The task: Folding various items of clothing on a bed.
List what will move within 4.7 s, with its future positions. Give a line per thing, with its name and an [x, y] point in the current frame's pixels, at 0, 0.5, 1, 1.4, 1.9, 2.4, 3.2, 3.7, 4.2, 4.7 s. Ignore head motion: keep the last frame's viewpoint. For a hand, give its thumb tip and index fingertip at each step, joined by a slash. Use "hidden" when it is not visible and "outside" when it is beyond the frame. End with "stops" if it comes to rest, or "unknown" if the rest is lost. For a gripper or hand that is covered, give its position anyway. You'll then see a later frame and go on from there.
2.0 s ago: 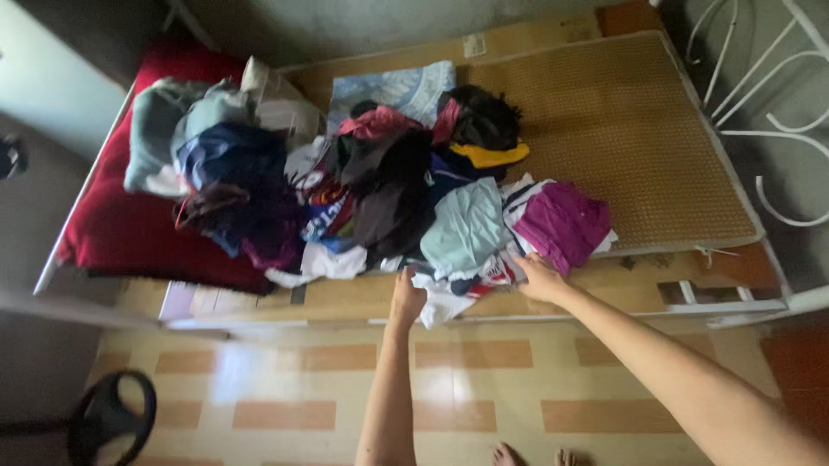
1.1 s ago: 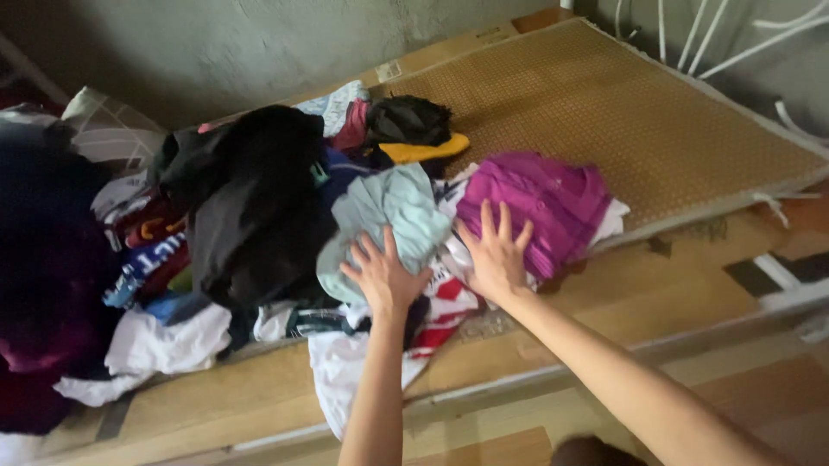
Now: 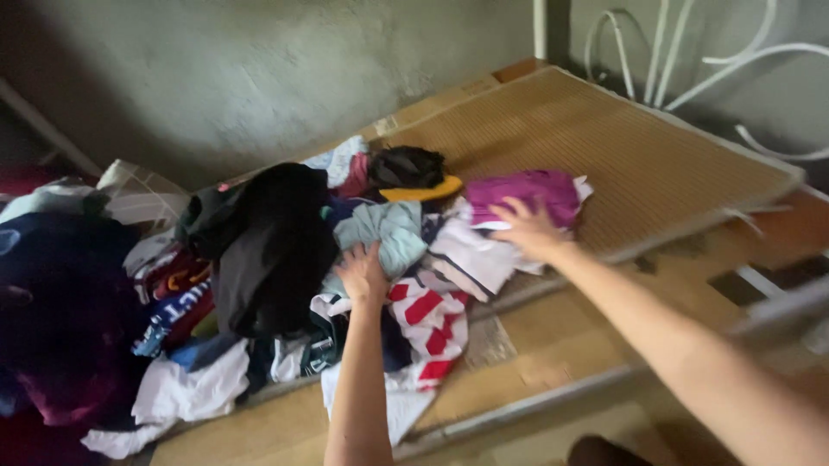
magenta shirt: [523, 198] [513, 155] [508, 137] stops
pale blue garment: [380, 238] [375, 217] [376, 220] [380, 227] [379, 225] [368, 184] [379, 160] [365, 163] stops
white garment with navy stripes: [475, 254] [460, 222] [477, 207] [485, 213] [476, 219] [462, 195] [455, 162] stops
white and red checkered jersey: [421, 343] [425, 333] [407, 338] [407, 338] [416, 341] [392, 296] [441, 267] [430, 262] [417, 281] [417, 281]
large black garment: [268, 249] [268, 249] [268, 249] [268, 249] [268, 249] [268, 249] [268, 249] [268, 249] [287, 204] [343, 200]
left hand: [379, 276]/[376, 243] [379, 228]/[372, 220] [399, 264]/[386, 227] [419, 330]/[391, 270] [409, 274]/[406, 235] [376, 236]/[385, 206] [409, 195]/[404, 177] [410, 225]/[402, 196] [320, 229]/[287, 219] [393, 218]/[393, 196]
right hand: [509, 250]/[492, 245] [488, 198]/[492, 200] [447, 275]/[429, 239] [438, 315]/[419, 268] [434, 291]/[431, 243] [445, 238]/[418, 215] [448, 211]/[424, 192] [456, 234]/[439, 222] [365, 222]/[361, 206] [390, 209]/[386, 198]

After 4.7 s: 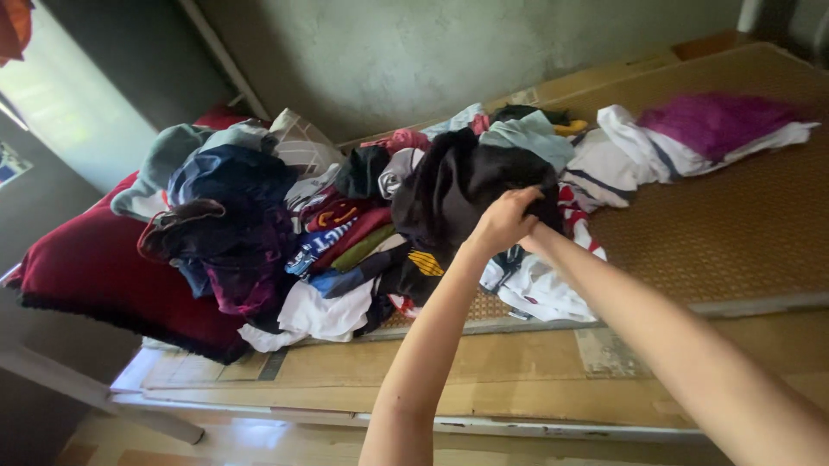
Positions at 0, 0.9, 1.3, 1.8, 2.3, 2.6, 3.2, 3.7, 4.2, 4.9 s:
large black garment: [469, 188] [560, 202] [593, 230] [522, 171] [475, 169] [487, 167] stops
black shorts with teal trim: hidden [454, 216] [454, 216] [442, 219] [436, 236] [436, 232] [435, 232] [441, 254] [456, 292] [613, 290]
left hand: [528, 217]/[533, 192] [584, 257]/[580, 230] [592, 258]/[592, 250] [448, 229]/[417, 196] [434, 235]/[415, 221] [435, 231]/[415, 219] [438, 256]/[417, 236] [438, 295]/[419, 279] [435, 306]/[426, 306] [567, 283]/[555, 286]
right hand: [515, 205]/[512, 193] [584, 206]/[570, 219] [616, 225]/[608, 231] [537, 154]/[532, 133] [472, 194]/[469, 153] [458, 229]/[455, 198] [489, 252]/[471, 233] [506, 300]/[493, 287] [527, 309]/[515, 285] [703, 286]/[688, 273]

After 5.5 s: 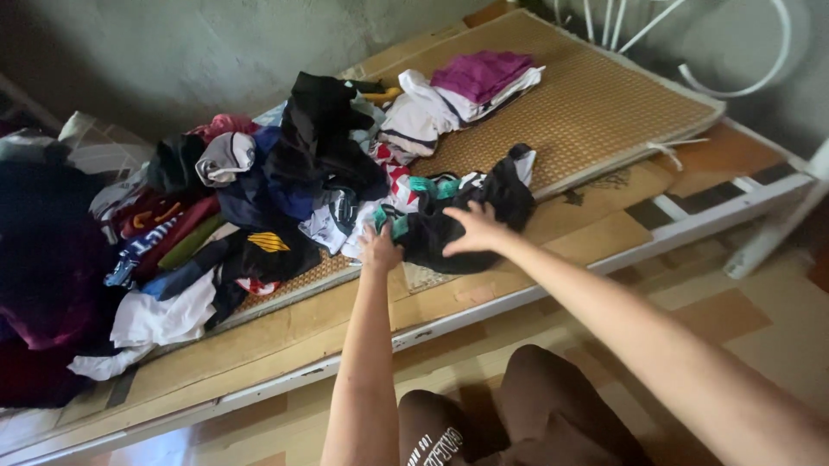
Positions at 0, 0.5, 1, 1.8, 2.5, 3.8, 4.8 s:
white and red checkered jersey: [382, 205] [391, 182] [390, 158] stops
black shorts with teal trim: [464, 217] [468, 219] [465, 192] [458, 193] [457, 178] [421, 210] [423, 240]
left hand: [399, 248]/[388, 220] [394, 229]/[382, 215] [390, 203]/[384, 203] [390, 239]/[371, 224] [360, 293]/[340, 285] [383, 198]/[385, 193] [380, 262]/[363, 242]
right hand: [445, 251]/[447, 205] [410, 228]/[407, 213] [405, 193]/[400, 186] [398, 216]/[406, 215] [394, 276]/[379, 270] [429, 222]/[438, 209] [461, 237]/[463, 214]

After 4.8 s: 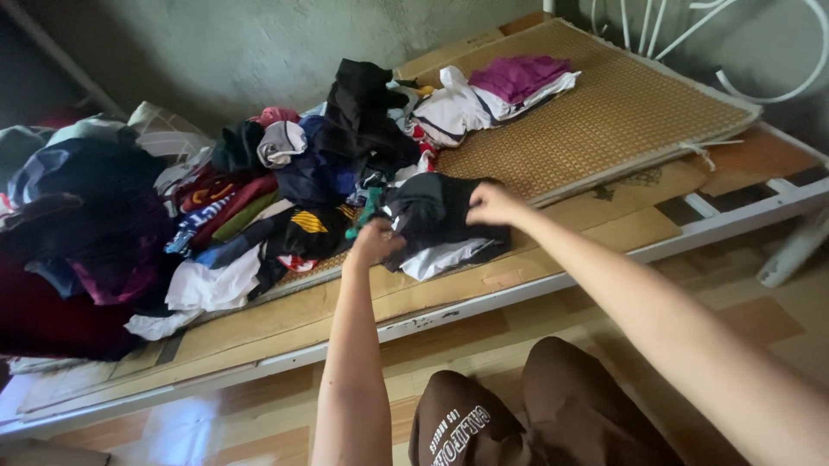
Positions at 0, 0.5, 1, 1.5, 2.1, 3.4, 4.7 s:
black shorts with teal trim: [438, 223] [439, 210] [432, 194] [423, 195] [453, 241] [427, 231] [442, 231]
left hand: [399, 240]/[384, 222] [389, 217]/[386, 216] [388, 180]/[380, 171] [393, 170]/[395, 165] [396, 181]/[425, 195] [406, 183]/[401, 176] [422, 209]/[408, 213]
right hand: [472, 221]/[476, 201] [490, 227]/[480, 223] [483, 148]/[483, 152] [441, 139]/[437, 142] [457, 172]/[455, 171] [428, 200]/[431, 156] [439, 214]/[452, 192]

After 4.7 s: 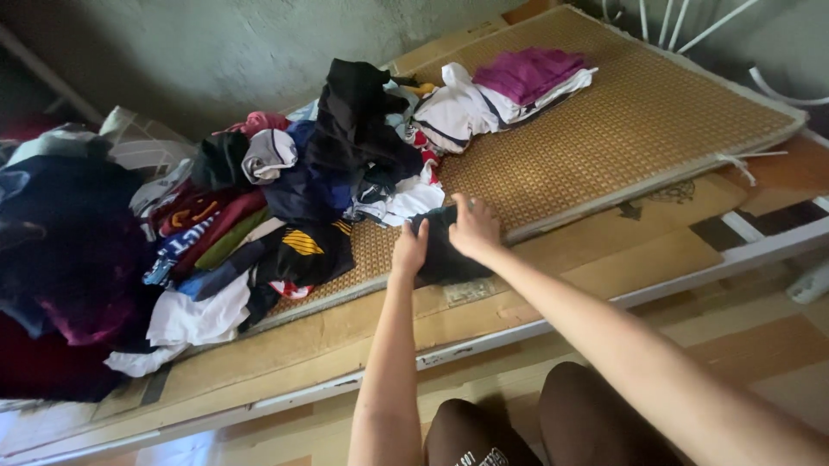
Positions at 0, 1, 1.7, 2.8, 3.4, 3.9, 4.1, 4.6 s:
black shorts with teal trim: [447, 246] [443, 259] [481, 229] [650, 175] [648, 122] stops
left hand: [424, 221]/[408, 223] [413, 231]/[406, 242] [491, 200]/[459, 211] [633, 171]/[611, 143] [563, 204]/[539, 180] [345, 266]/[317, 257] [297, 296]/[267, 287] [205, 282]/[183, 264]
right hand: [445, 228]/[458, 202] [430, 232]/[453, 203] [499, 214]/[517, 189] [635, 157]/[647, 122] [614, 174]/[632, 152] [389, 235]/[393, 208] [329, 272]/[328, 244] [292, 278]/[266, 251]

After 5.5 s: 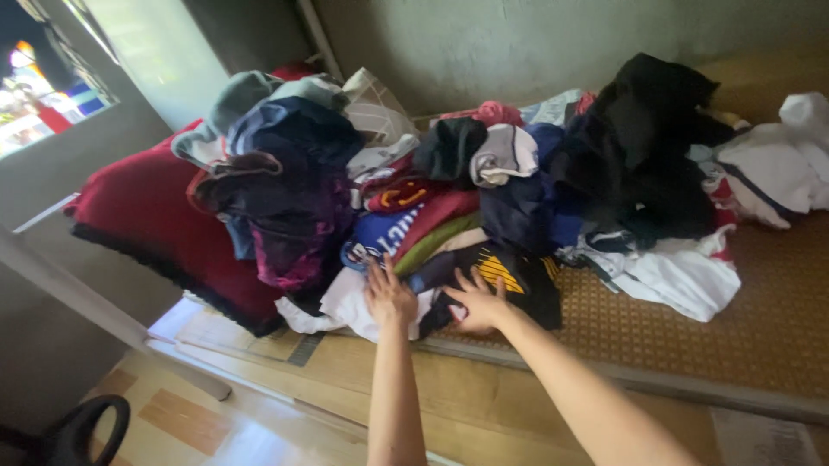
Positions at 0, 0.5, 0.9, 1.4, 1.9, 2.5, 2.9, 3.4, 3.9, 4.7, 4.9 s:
purple and pink shorts: [282, 217] [282, 217] [271, 210] [305, 218] [393, 296] outside outside outside outside outside [816, 462]
left hand: [403, 283]/[382, 253] [400, 282]/[376, 252] [349, 241]/[347, 228] [377, 229]/[365, 214] [482, 289]/[473, 284] [825, 365]/[770, 338] [698, 334]/[667, 291] outside [669, 280]/[660, 286] [632, 366]/[583, 350] [651, 375]/[599, 369]
right hand: [458, 330]/[445, 289] [454, 331]/[438, 288] [432, 272]/[432, 253] [416, 266]/[402, 229] [472, 336]/[459, 287] outside outside outside outside outside outside

